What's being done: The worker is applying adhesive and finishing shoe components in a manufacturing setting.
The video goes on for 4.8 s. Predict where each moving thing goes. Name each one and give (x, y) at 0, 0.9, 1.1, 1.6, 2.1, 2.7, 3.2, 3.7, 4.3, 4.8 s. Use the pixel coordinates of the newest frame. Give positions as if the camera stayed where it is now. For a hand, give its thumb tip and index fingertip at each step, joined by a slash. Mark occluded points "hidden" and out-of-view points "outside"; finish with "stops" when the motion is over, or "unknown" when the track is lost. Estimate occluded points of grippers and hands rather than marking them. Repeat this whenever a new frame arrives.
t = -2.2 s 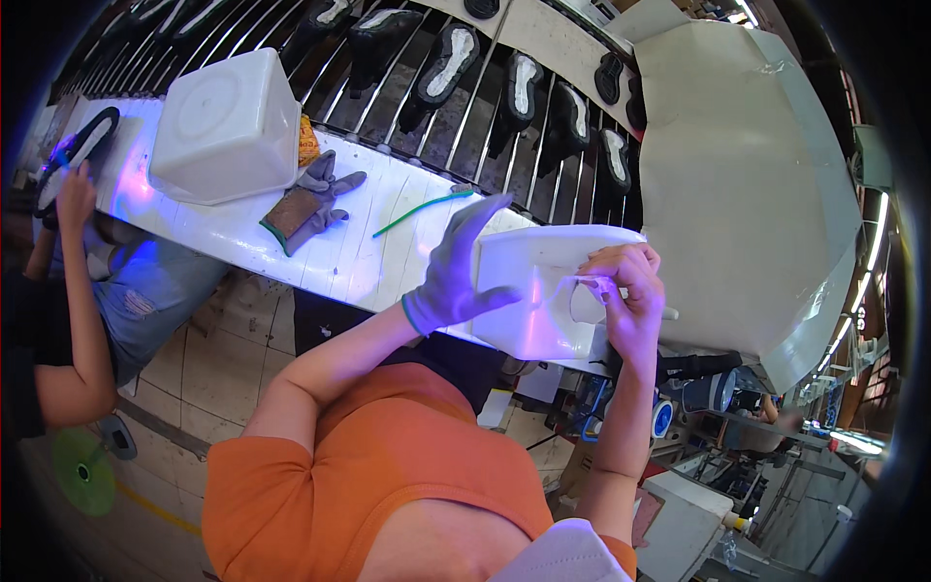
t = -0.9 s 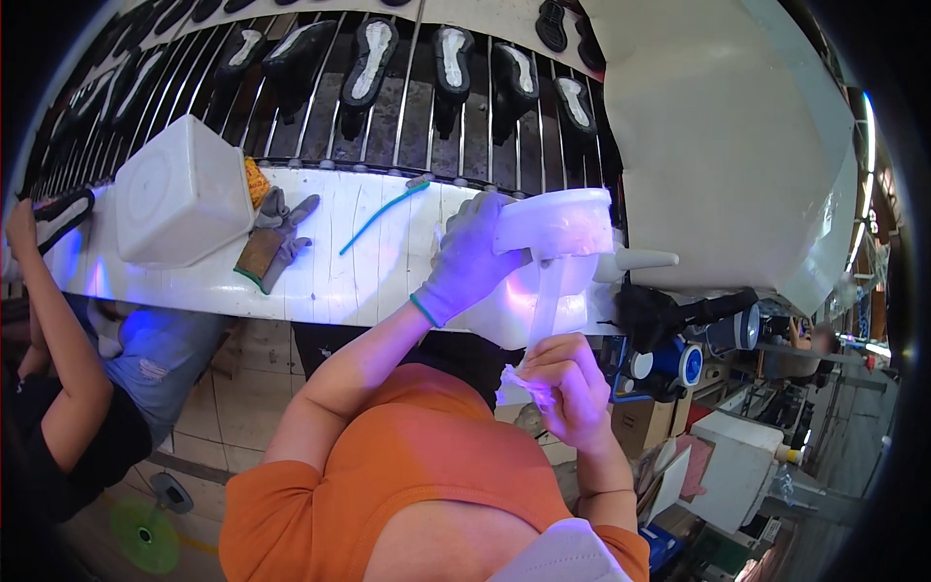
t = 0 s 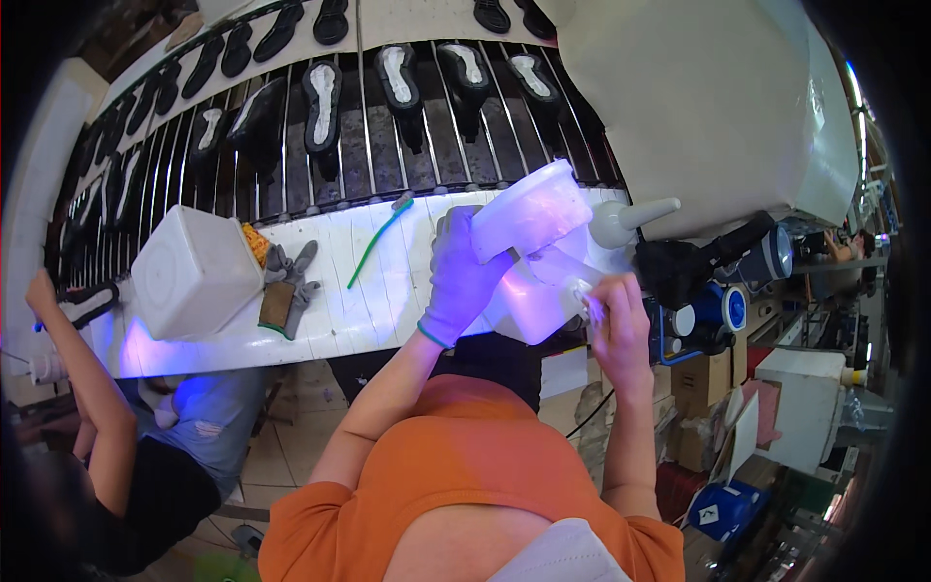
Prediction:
white plastic glue dispenser: (538, 255) (529, 243) (528, 237) (536, 240) (534, 247) (566, 256) (595, 252) (579, 228) (580, 222) (569, 226)
translucent dried glue film: (585, 291) (559, 278) (546, 282) (540, 299) (546, 316) (612, 316) (649, 312) (693, 306) (633, 219) (602, 224)
left hand: (513, 253)/(484, 218) (504, 246)/(474, 216) (500, 247)/(472, 216) (503, 252)/(475, 220) (504, 256)/(477, 221) (542, 251)/(525, 207) (583, 239)/(578, 196) (573, 201)/(561, 156) (572, 201)/(561, 153) (558, 223)/(546, 172)
right hand: (591, 304)/(596, 298) (555, 278)/(568, 267) (524, 274)/(546, 288) (527, 297)/(540, 325) (539, 323)/(554, 348) (605, 329)/(619, 358) (643, 321)/(652, 355) (700, 312)/(691, 332) (608, 223)/(633, 202) (595, 224)/(602, 228)

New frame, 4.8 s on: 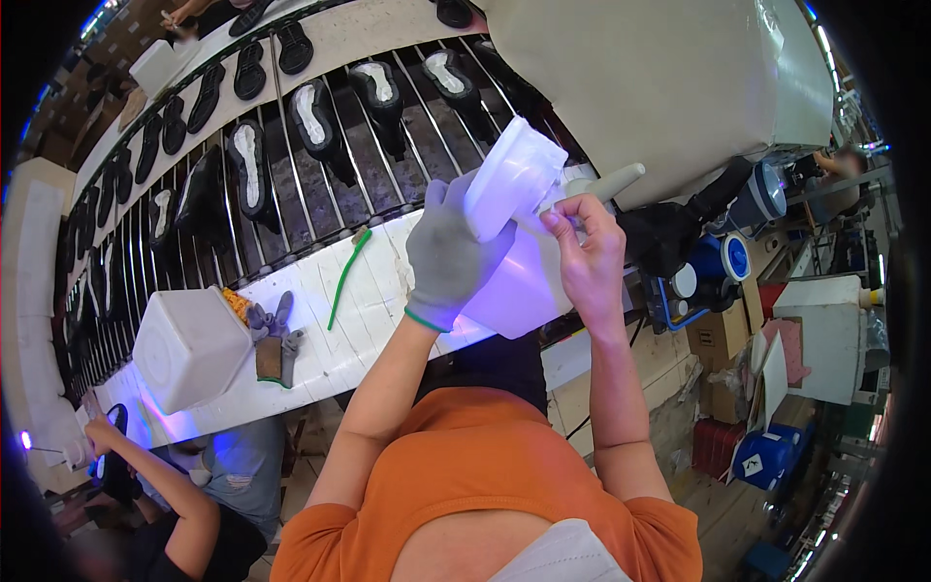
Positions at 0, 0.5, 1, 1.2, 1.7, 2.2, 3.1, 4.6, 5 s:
white plastic glue dispenser: (519, 226) (484, 264) (480, 264) (477, 265) (475, 265) (473, 264) (473, 258) stops
translucent dried glue film: (553, 215) (502, 281) (492, 287) (490, 287) (487, 286) (482, 284) (482, 277) (488, 267) (489, 270)
left hand: (507, 224)/(481, 175) (470, 283)/(436, 248) (469, 283)/(432, 253) (467, 282)/(433, 255) (470, 280)/(438, 254) (463, 275)/(430, 247) (459, 275)/(428, 241) (464, 261)/(433, 212) (464, 261)/(437, 216)
right hand: (545, 217)/(555, 219) (509, 262)/(519, 260) (487, 303)/(495, 287) (489, 304)/(502, 298) (491, 301)/(498, 290) (494, 276)/(499, 268) (512, 290)/(504, 292) (512, 295)/(495, 275) (493, 275)/(493, 258)

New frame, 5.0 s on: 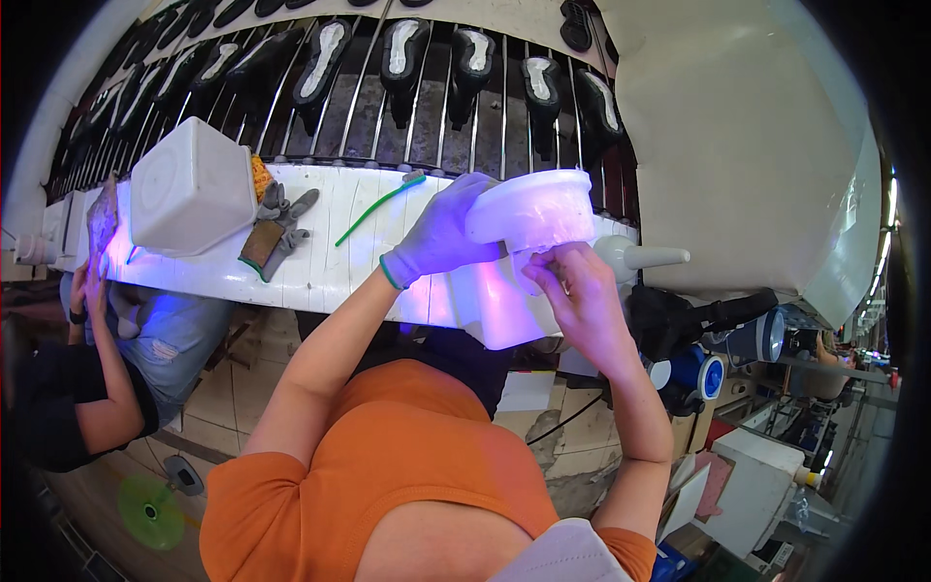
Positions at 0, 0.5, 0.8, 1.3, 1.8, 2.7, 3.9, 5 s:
white plastic glue dispenser: (524, 252) (528, 255) (529, 256) (531, 256) (532, 258) (548, 262) (544, 256) (515, 252)
translucent dried glue film: (531, 268) (544, 268) (541, 266) (562, 286) (590, 284) (612, 293) (587, 254) (528, 291)
left hand: (508, 249)/(507, 197) (511, 249)/(511, 199) (505, 252)/(512, 196) (509, 252)/(509, 202) (511, 254)/(516, 201) (521, 268)/(516, 212) (522, 260)/(507, 210) (497, 258)/(485, 206)
right hand: (532, 273)/(541, 259) (566, 289)/(547, 277) (555, 302)/(551, 286) (566, 335)/(559, 320) (590, 302)/(594, 305) (616, 278)/(636, 279) (613, 279)/(618, 275) (477, 352)/(489, 346)

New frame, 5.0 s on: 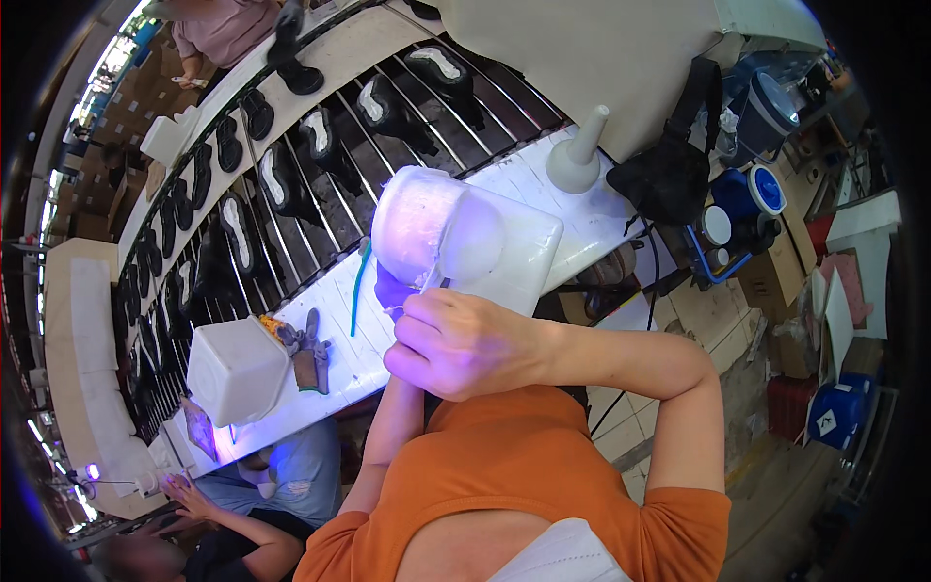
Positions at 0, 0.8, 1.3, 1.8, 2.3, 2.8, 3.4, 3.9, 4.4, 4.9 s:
white plastic glue dispenser: (463, 243) (466, 238) (471, 236) (471, 229) (474, 232) (483, 228) (489, 228) (490, 221) (488, 225) (483, 227)
translucent dried glue film: (429, 288) (541, 171) (532, 189) (460, 171) (464, 181) (464, 180) (469, 188) (486, 191) (493, 185) (480, 189)
left hand: (451, 260)/(412, 231) (448, 261)/(407, 228) (451, 259)/(408, 227) (460, 255)/(419, 223) (466, 258)/(423, 216) (475, 256)/(410, 214) (481, 254)/(427, 221) stops
right hand: (423, 361)/(424, 352) (581, 159)/(603, 172) (568, 178)/(580, 163) (465, 237)/(452, 175) (480, 229)/(452, 185) (482, 225)/(459, 195) (492, 208)/(475, 201) (472, 219)/(474, 185) (476, 220)/(486, 190) (474, 200)/(473, 185)

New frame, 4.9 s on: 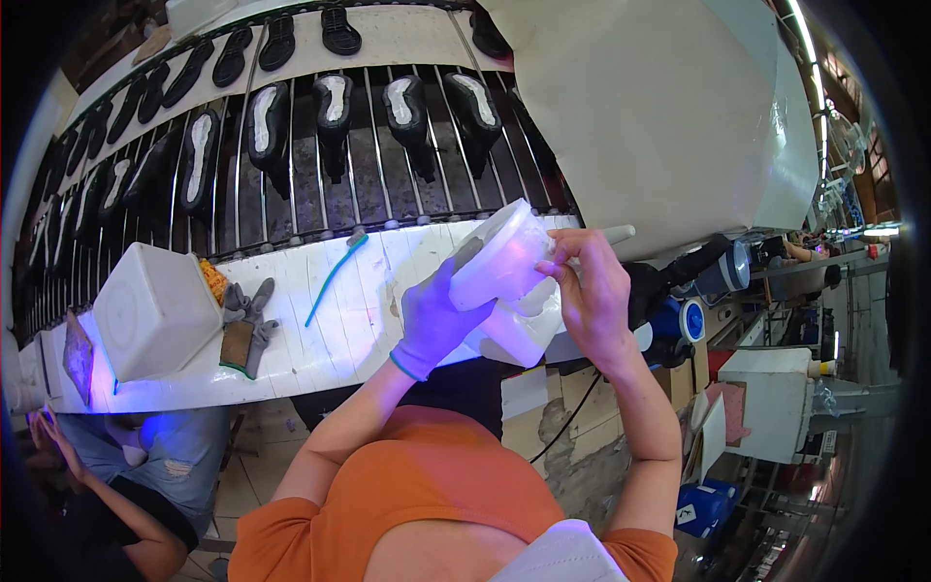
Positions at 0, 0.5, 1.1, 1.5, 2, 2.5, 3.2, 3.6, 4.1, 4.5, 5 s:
translucent dried glue film: (559, 258) (569, 220) (553, 253) (555, 253) (545, 255) (550, 247) (544, 238) (548, 223) (554, 209) (557, 253) (551, 238)
right hand: (542, 262)/(561, 254) (584, 196)/(593, 191) (560, 277)/(556, 254) (560, 264)/(565, 259) (565, 274)/(567, 262) (548, 249)/(555, 239) (545, 240)/(554, 241) (539, 213)/(552, 216) (552, 191)/(563, 197) (533, 261)/(539, 206) (541, 226)/(544, 232)

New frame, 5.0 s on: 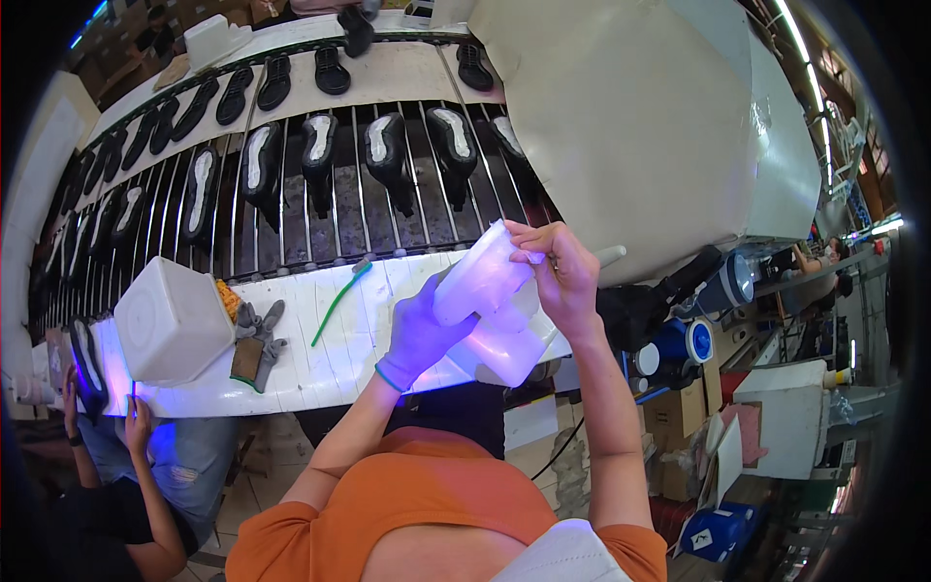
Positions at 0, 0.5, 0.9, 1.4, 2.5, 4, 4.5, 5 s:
translucent dried glue film: (534, 258) (554, 223) (572, 260) (534, 281) (539, 269) (543, 276) (541, 300) (554, 305)
left hand: (476, 315)/(453, 268) (491, 309)/(463, 262) (476, 330)/(450, 283) (478, 329)/(459, 276) (470, 337)/(439, 273) (471, 334)/(465, 279) (471, 334)/(472, 261) (477, 345)/(473, 273)
right hand: (524, 247)/(526, 253) (544, 214)/(546, 221) (584, 195)/(585, 192) (550, 285)/(548, 274) (517, 284)/(512, 258) (525, 270)/(528, 267) (530, 264)/(524, 252) (528, 291)/(546, 274)

